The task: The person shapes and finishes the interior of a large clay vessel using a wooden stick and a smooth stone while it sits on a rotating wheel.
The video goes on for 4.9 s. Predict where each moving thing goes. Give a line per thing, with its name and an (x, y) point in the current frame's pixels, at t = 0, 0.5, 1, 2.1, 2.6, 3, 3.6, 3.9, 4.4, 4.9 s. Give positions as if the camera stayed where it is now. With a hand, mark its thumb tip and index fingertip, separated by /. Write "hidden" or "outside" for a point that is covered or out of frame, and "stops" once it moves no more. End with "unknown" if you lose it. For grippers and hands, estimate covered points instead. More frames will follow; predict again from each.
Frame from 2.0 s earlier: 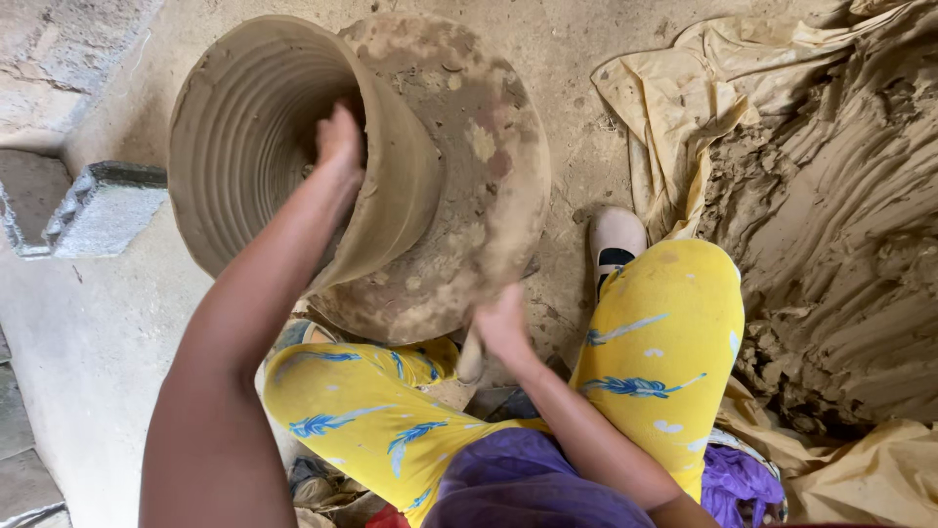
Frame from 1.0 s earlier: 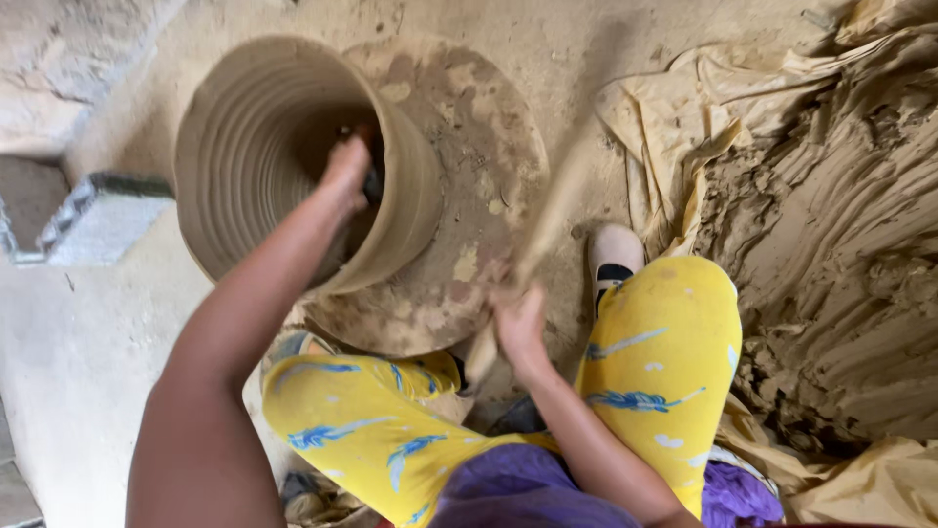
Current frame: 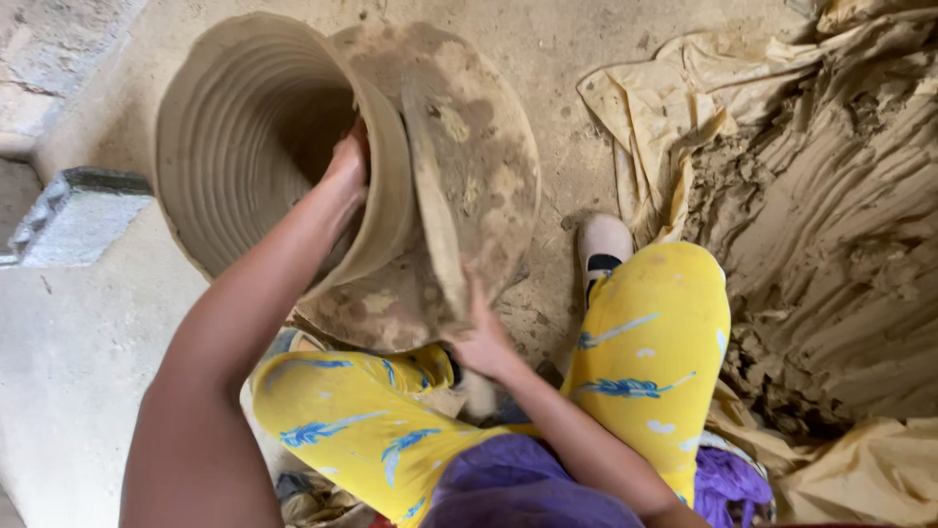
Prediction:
long wooden paddle: (441, 246) (527, 223) (598, 187) (599, 178) (471, 237) (493, 236) (589, 172) (486, 235) (587, 178) (450, 217)
smooth grey stone: (365, 173) (365, 179) (366, 160) (368, 154) hidden hidden hidden hidden hidden hidden
large clay vessel: (283, 154) (297, 166) (305, 162) (297, 145) (294, 140) (292, 140) (290, 148) (290, 160) (287, 173) (289, 159)
round pottery wheel: (415, 191) (417, 199) (431, 187) (424, 179) (425, 171) (422, 171) (425, 171) (420, 186) (425, 186) (426, 173)
left hand: (360, 115)/(384, 126) (363, 113)/(388, 123) (357, 109)/(354, 125) (352, 102)/(363, 118) (349, 87)/(359, 101) (352, 91)/(362, 109) (355, 92)/(374, 106) (380, 108)/(398, 121) (353, 106)/(371, 121) (364, 104)/(374, 120)
right hand: (454, 328)/(483, 251) (485, 294)/(531, 236) (483, 287)/(541, 230) (497, 281)/(559, 227) (471, 296)/(526, 225) (472, 290)/(523, 229) (491, 287)/(557, 232) (471, 306)/(517, 235) (492, 283)/(524, 229) (458, 298)/(486, 229)

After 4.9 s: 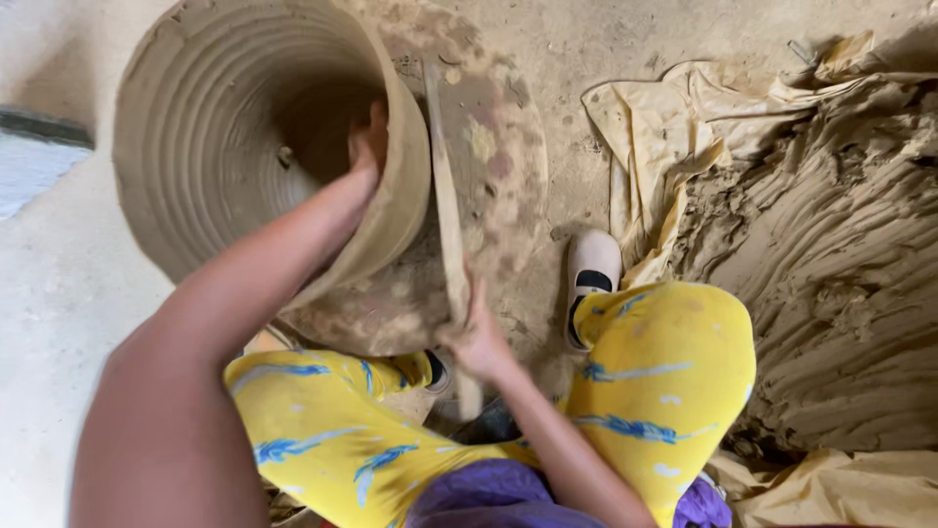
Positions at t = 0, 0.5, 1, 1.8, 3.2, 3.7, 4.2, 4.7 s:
long wooden paddle: (450, 238) (497, 239) (478, 293) (678, 174) (503, 195) (433, 219) (663, 165) (541, 209)
smooth grey stone: hidden (425, 189) (423, 212) (360, 215) hidden hidden (345, 210) hidden
large clay vessel: (271, 150) (332, 189) (352, 243) (311, 222) (296, 207) (292, 226) (295, 213) (291, 215)
round pottery wheel: (422, 179) (428, 116) (420, 175) (406, 158) (392, 144) (385, 157) (387, 146) (380, 152)
left hand: (362, 99)/(370, 115) (433, 169)/(409, 167) (437, 203)/(418, 212) (340, 176)/(366, 183) (337, 163)/(370, 165) (346, 177)/(373, 179) (322, 160)/(352, 168) (315, 162)/(343, 163)
right hand: (451, 324)/(489, 255) (445, 322)/(456, 303) (453, 342)/(487, 307) (520, 272)/(550, 245) (500, 230)/(510, 177) (475, 299)/(477, 239) (514, 236)/(548, 214) (491, 280)/(500, 257)

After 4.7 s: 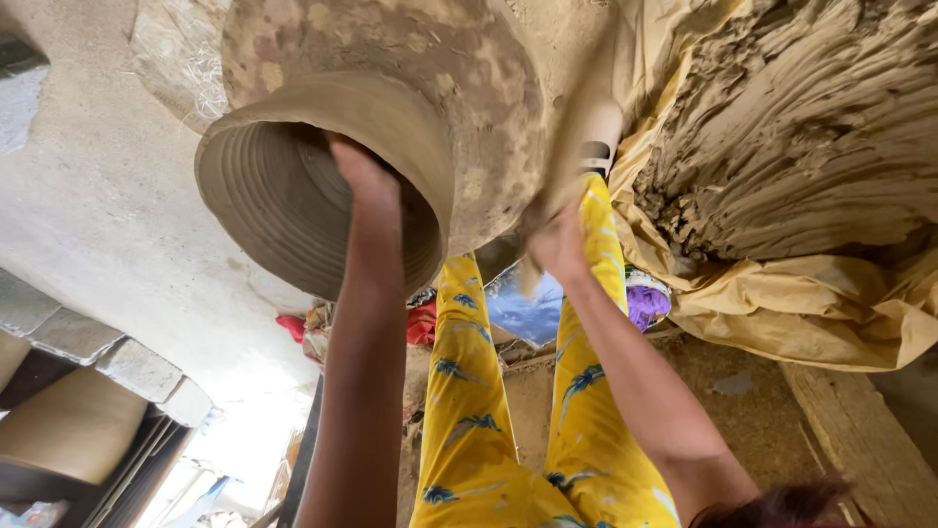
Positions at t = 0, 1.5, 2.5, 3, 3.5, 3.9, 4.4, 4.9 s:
long wooden paddle: (575, 139) (573, 133) (632, 110) (472, 166) (483, 160) (483, 159) (573, 135) (654, 107)
smooth grey stone: hidden (400, 162) (360, 144) (401, 158) (391, 159) (394, 161) (396, 152) (377, 139)
large clay vessel: (327, 183) (343, 173) (334, 173) (327, 177) (318, 168) (317, 169) (335, 161) (341, 153)
round pottery wheel: (388, 85) (405, 80) (395, 84) (387, 82) (381, 79) (384, 79) (398, 76) (410, 70)
left hand: (329, 124)/(352, 105) (360, 124)/(372, 120) (329, 125)/(348, 124) (339, 115)/(350, 118) (341, 114)/(343, 118) (345, 117)/(362, 116) (353, 110)/(367, 112) (345, 109)/(365, 109)
right hand: (531, 222)/(536, 196) (561, 206)/(586, 154) (552, 192)/(588, 139) (527, 227)/(530, 171) (530, 226)/(531, 164) (540, 221)/(542, 154) (565, 198)/(585, 147) (581, 168)/(630, 122)

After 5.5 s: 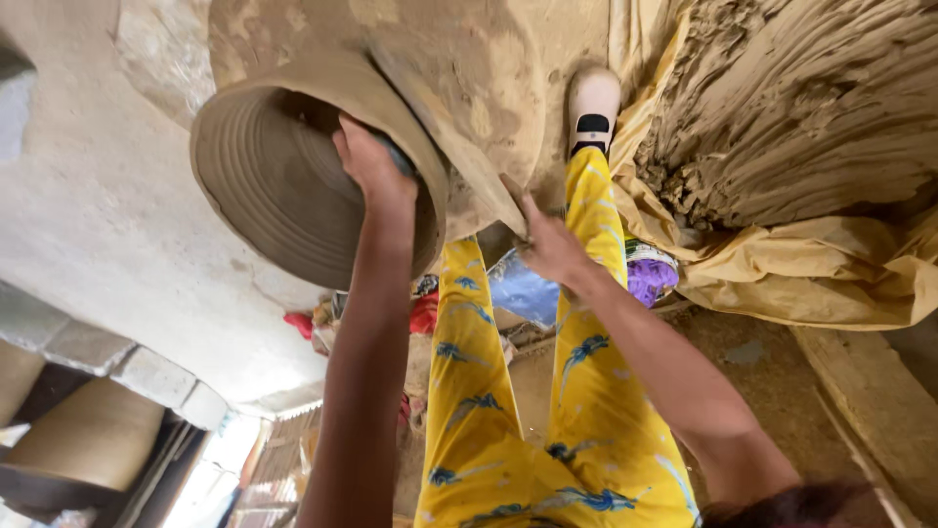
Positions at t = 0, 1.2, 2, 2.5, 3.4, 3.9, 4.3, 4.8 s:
long wooden paddle: (466, 158) (542, 159) (630, 98) (537, 165) (469, 164) (495, 168) (467, 168) (500, 152)
smooth grey stone: (396, 154) (380, 154) (367, 153) (402, 169) (395, 164) (390, 161) (391, 163) (395, 169)
large clay vessel: (319, 169) (323, 173) (335, 178) (334, 192) (323, 178) (312, 168) (312, 169) (317, 179)
round pottery wheel: (384, 70) (386, 72) (392, 80) (386, 91) (375, 80) (365, 70) (367, 72) (370, 85)
left hand: (333, 108)/(346, 105) (327, 122)/(350, 112) (329, 132)/(348, 132) (342, 133)/(358, 130) (338, 117)/(346, 118) (339, 113)/(353, 107) (338, 122)/(351, 115) (351, 131)/(362, 126)
right hand: (540, 218)/(533, 166) (537, 218)/(536, 159) (559, 182)/(600, 133) (548, 236)/(552, 169) (539, 235)/(531, 170) (534, 237)/(521, 158) (533, 233)/(524, 151) (540, 247)/(553, 170)

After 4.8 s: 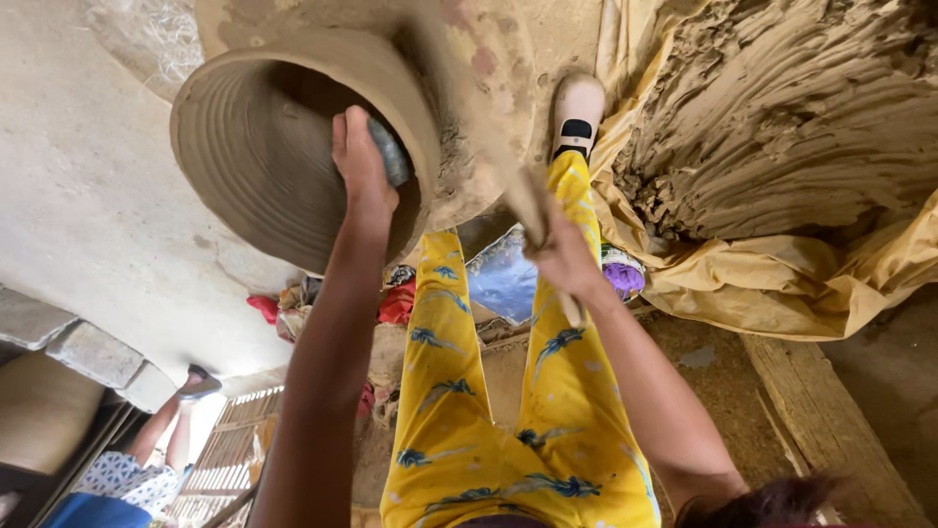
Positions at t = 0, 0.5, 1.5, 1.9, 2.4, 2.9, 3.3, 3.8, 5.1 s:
long wooden paddle: (495, 147) (574, 135) (580, 137) (614, 141) (516, 171) (591, 180) (573, 195) (603, 201) (498, 204)
smooth grey stone: (387, 151) (388, 140) (428, 158) (395, 158) (353, 144) (327, 152) (337, 153) (333, 144) (348, 152)
large clay vessel: (305, 151) (312, 141) (333, 137) (325, 144) (294, 135) (297, 151) (300, 150) (309, 149) (292, 151)
round pottery wheel: (371, 62) (381, 53) (401, 50) (387, 56) (361, 48) (363, 61) (371, 62) (377, 63) (363, 63)
left hand: (346, 106)/(357, 103) (349, 97)/(361, 97) (405, 113)/(414, 118) (373, 121)/(379, 127) (317, 104)/(332, 101) (295, 121)/(321, 122) (302, 120)/(327, 119) (302, 115)/(324, 111) (299, 118)/(325, 110)
right hand: (524, 244)/(544, 170) (550, 222)/(598, 157) (554, 253)/(591, 195) (583, 258)/(644, 183) (499, 284)/(538, 207) (527, 270)/(586, 208) (532, 281)/(581, 217) (515, 272)/(602, 216) (481, 313)/(513, 231)

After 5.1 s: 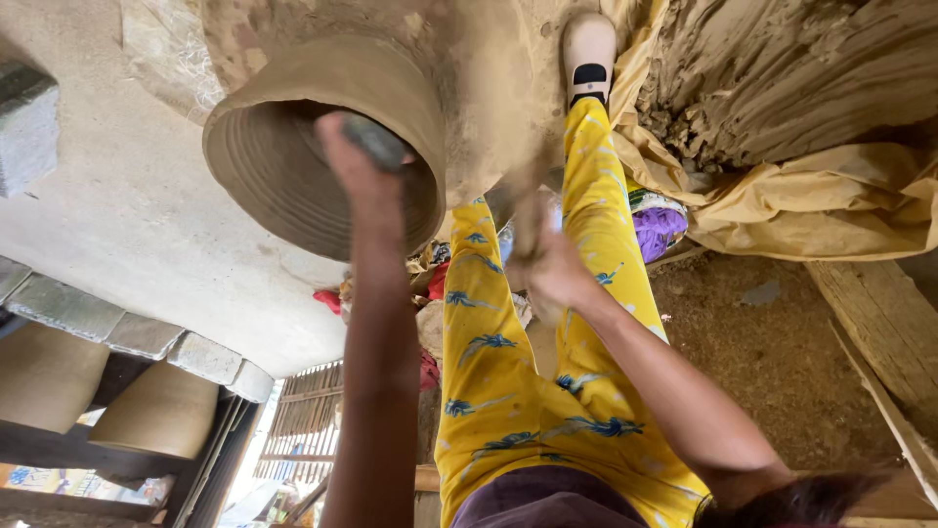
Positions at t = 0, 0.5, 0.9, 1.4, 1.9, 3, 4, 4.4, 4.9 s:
long wooden paddle: (513, 154) (466, 163) (475, 159) (544, 147) (610, 113) (517, 161) (624, 110) (661, 99) (471, 179)
smooth grey stone: (374, 141) (380, 151) (387, 149) (374, 142) (344, 130) (377, 133) (347, 126) (336, 118) (400, 123)
large clay vessel: (325, 148) (322, 157) (325, 149) (321, 139) (315, 138) stops
round pottery wheel: (374, 56) (371, 63) (377, 58) (373, 57) (373, 54) (372, 58) (385, 58) (396, 55) (393, 64)
left hand: (327, 116)/(349, 107) (337, 116)/(353, 110) (343, 109)/(357, 104) (332, 109)/(352, 107) (309, 107)/(335, 105) (335, 96)/(352, 97) (320, 101)/(344, 97) (310, 94)/(332, 89) (347, 85)/(360, 82)
right hand: (515, 265)/(532, 177) (530, 264)/(533, 169) (536, 261)/(541, 172) (551, 244)/(568, 154) (546, 213)/(593, 143) (538, 253)/(550, 166) (529, 231)/(570, 161) (549, 230)/(579, 176) (501, 266)/(527, 187)

